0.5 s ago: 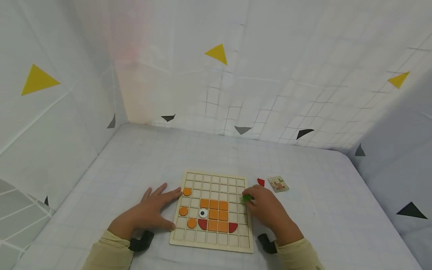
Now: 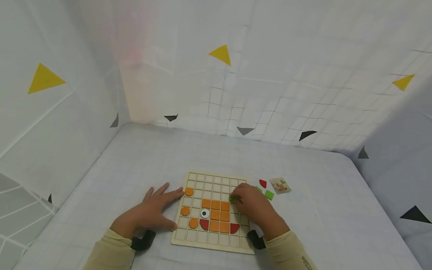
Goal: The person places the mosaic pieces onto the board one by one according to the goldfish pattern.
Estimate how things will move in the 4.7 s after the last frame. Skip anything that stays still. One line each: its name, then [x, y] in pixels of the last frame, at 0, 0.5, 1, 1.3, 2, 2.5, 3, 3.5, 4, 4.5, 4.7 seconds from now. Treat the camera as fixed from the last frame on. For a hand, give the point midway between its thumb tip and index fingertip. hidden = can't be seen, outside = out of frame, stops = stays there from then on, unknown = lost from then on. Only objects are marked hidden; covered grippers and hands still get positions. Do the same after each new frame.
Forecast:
green square tile: [269, 195] [269, 195] [269, 195] [269, 195] [269, 197] [252, 196] [243, 199] stops
right hand: [237, 201] [241, 202] [260, 193] [268, 192] [271, 196] [253, 196] [244, 199] [249, 195] [259, 192] stops

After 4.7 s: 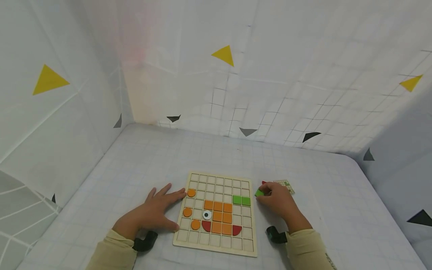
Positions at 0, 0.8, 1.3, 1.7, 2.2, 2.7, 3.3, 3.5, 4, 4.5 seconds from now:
green square tile: [259, 194] [242, 192] [237, 192] stops
red quarter-circle tile: [264, 182] [264, 182] [264, 182] [264, 182] [264, 182] [264, 182] [266, 186] [265, 187] [259, 187] [224, 193]
right hand: [263, 195] [244, 192] [240, 191] [240, 190] [254, 186] [268, 189] [269, 186] [269, 188] [263, 189] [228, 196]

